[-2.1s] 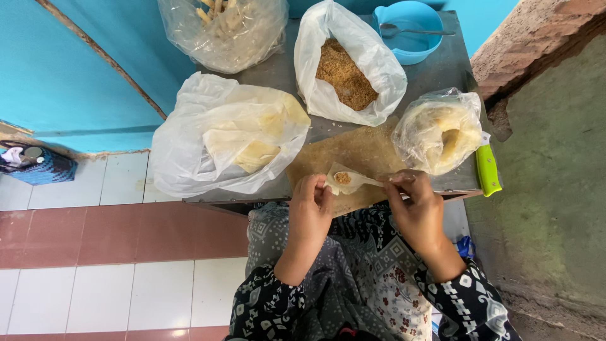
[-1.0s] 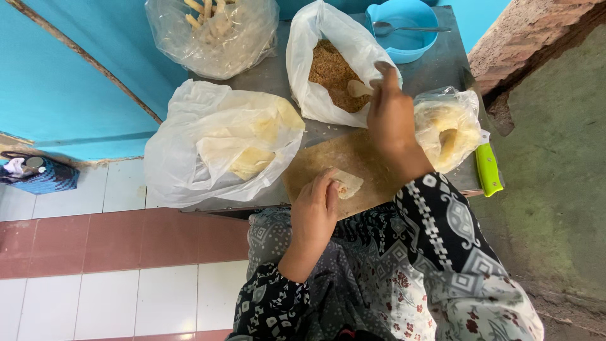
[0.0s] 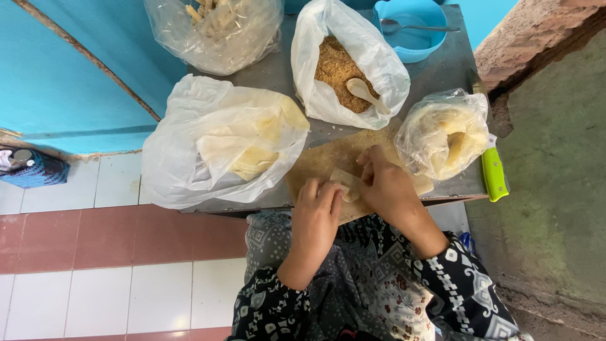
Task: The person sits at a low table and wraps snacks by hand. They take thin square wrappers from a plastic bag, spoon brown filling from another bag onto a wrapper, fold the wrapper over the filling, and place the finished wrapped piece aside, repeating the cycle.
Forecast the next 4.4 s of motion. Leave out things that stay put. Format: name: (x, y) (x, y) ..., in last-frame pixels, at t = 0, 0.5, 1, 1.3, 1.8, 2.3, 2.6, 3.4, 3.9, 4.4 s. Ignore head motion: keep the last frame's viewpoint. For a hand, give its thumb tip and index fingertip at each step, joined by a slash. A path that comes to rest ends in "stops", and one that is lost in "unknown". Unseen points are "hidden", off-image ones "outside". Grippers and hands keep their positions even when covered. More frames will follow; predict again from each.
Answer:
thin pale pastry wrapper: (346, 185) (349, 185) (342, 178) (345, 182) (344, 181) (338, 181) (338, 177) (335, 180) (337, 176) hidden
left hand: (341, 194)/(337, 188) (344, 195)/(340, 190) (343, 195)/(340, 186) (345, 192)/(339, 178) (344, 192)/(342, 183) (340, 206)/(338, 189) (338, 185)/(332, 181) (333, 184)/(327, 180) (335, 188)/(332, 180) (326, 186)/(322, 160)
right hand: (360, 181)/(366, 163) (367, 184)/(376, 164) (355, 185)/(348, 163) (352, 184)/(351, 162) (349, 188)/(344, 164) (352, 193)/(349, 175) (347, 179)/(352, 158) (342, 185)/(344, 168) (341, 183)/(340, 167) (345, 185)/(333, 156)

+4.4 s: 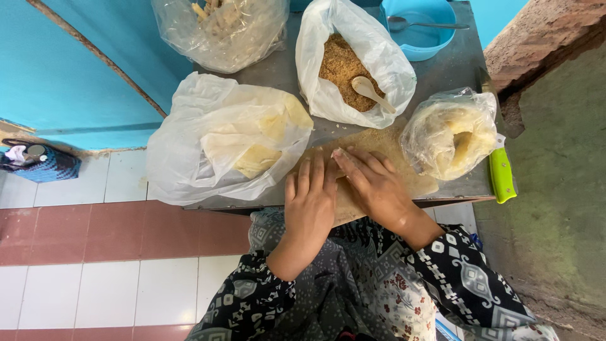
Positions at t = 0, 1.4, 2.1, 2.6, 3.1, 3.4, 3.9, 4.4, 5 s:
thin pale pastry wrapper: hidden hidden (285, 139) (306, 123) (384, 144) (367, 158) (341, 182) (349, 178) (338, 182)
thin pale pastry wrapper: hidden hidden hidden (248, 147) (248, 147) (278, 162) (273, 160) stops
left hand: (330, 185)/(326, 159) (251, 156)/(248, 147) (252, 163)/(256, 147) (268, 144)/(276, 149) (255, 145)/(258, 148) (276, 165)/(276, 157) (330, 183)/(331, 184) (341, 169)/(338, 160) (328, 186)/(320, 170)

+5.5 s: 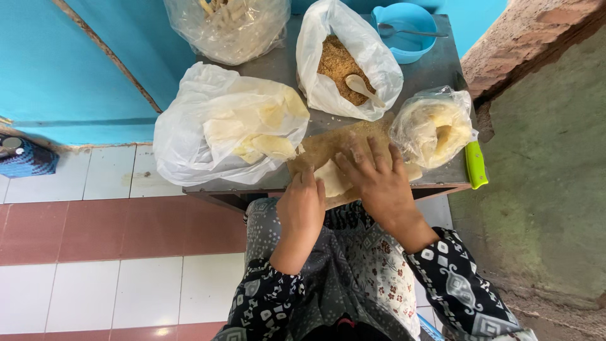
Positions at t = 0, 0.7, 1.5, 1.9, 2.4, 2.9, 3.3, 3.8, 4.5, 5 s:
small white plastic spoon: (363, 89) (359, 89) (375, 88) (371, 90) (356, 163) (347, 178) (338, 193) (363, 88) stops
left hand: (320, 180)/(311, 170) (315, 182)/(309, 181) (314, 187)/(310, 185) (312, 185)/(308, 183) (308, 181)/(303, 182) (309, 184)/(307, 178) (311, 184)/(313, 179) (319, 187)/(316, 185) (322, 193)/(316, 183) (321, 195)/(322, 188)
right hand: (354, 184)/(336, 156) (375, 95)/(375, 67) (395, 85)/(411, 47) (396, 89)/(421, 68) (396, 158)/(410, 133) (361, 199)/(370, 169) (358, 229)/(346, 209) (359, 155)/(366, 116) (332, 184)/(341, 144) (337, 193)/(336, 161)

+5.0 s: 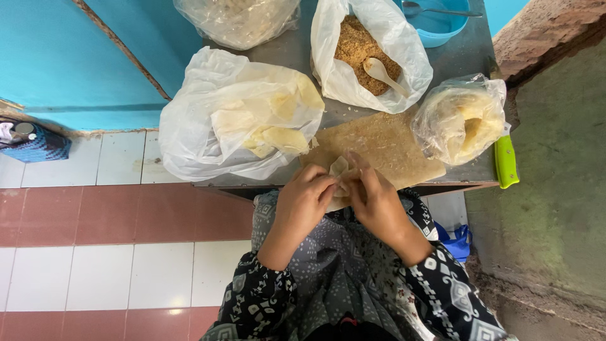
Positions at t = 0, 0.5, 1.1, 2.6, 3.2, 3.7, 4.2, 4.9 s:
thin pale pastry wrapper: (339, 173) (338, 171) (336, 172) hidden (338, 162) (322, 146) hidden hidden
thin pale pastry wrapper: (286, 140) (286, 140) (286, 140) (286, 140) (286, 140) (295, 143) (297, 142) (285, 114)
left hand: (333, 187)/(334, 180) (333, 193)/(335, 182) (331, 186)/(328, 180) (328, 193)/(327, 168) (279, 140)/(271, 120) (284, 150)/(288, 129) (290, 141)/(294, 133) (267, 120)/(264, 119)
right hand: (350, 186)/(350, 153) (346, 183)/(365, 154) (340, 178)/(351, 153) (348, 186)/(350, 158) (349, 176)/(355, 139) (329, 146)/(326, 97) (295, 21)/outside (304, 123)/(320, 83)

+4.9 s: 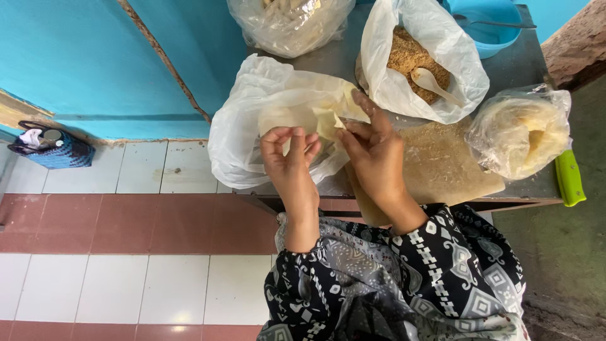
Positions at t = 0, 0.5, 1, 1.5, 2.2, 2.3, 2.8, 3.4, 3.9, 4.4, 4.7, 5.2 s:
small white plastic spoon: (434, 85) (434, 85) (434, 85) (434, 85) (434, 85) (434, 85) (434, 85) (434, 85) (434, 85) (434, 85) (434, 85) (409, 90)
thin pale pastry wrapper: (327, 123) (349, 141) (298, 137) (379, 145) (400, 168) (400, 168) (378, 175) (379, 181) (386, 175) (388, 174) (382, 177) (377, 195)
left hand: (303, 130)/(298, 129) (329, 136)/(330, 129) (290, 141)/(281, 122) (358, 155)/(361, 142) (375, 167)/(367, 155) (379, 171)/(370, 163) (364, 175)/(356, 160) (365, 174)/(353, 163) (366, 174)/(357, 171) (369, 174)/(361, 171) (361, 177)/(354, 172) (359, 196)/(352, 183)
right hand: (339, 134)/(357, 94) (368, 132)/(377, 97) (369, 107)/(373, 77) (377, 159)/(425, 114) (496, 150)/(491, 131) (491, 148)/(483, 129) (464, 170)/(452, 151) (402, 185)/(383, 155) (414, 165)/(405, 136) (412, 177)/(420, 140) (406, 186)/(423, 148) (423, 100)/(426, 68)

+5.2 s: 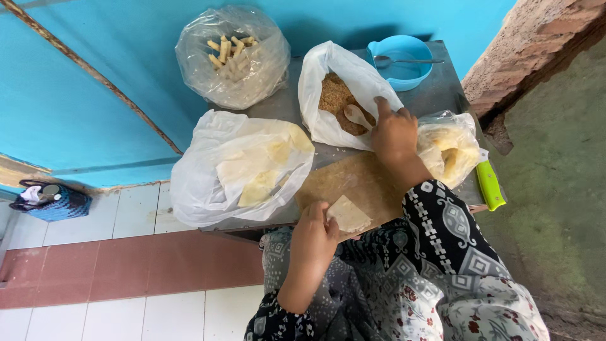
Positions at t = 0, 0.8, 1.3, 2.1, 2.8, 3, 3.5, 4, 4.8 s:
small white plastic spoon: (361, 118) (369, 116) (368, 203) (363, 196) (354, 120) stops
left hand: (331, 218)/(324, 206) (335, 220)/(327, 212) (330, 218)/(322, 200) (337, 215)/(332, 194) (342, 223)/(336, 219) (343, 225)/(338, 218) (344, 225)/(337, 215) (345, 224)/(338, 214) (345, 229)/(347, 223)
right hand: (382, 123)/(379, 95) (390, 116)/(407, 85) (399, 207)/(415, 174) (392, 228)/(375, 202) (364, 225)/(367, 215) (373, 216)/(373, 203) (357, 218)/(361, 194) (364, 217)/(366, 194) (353, 227)/(346, 205)

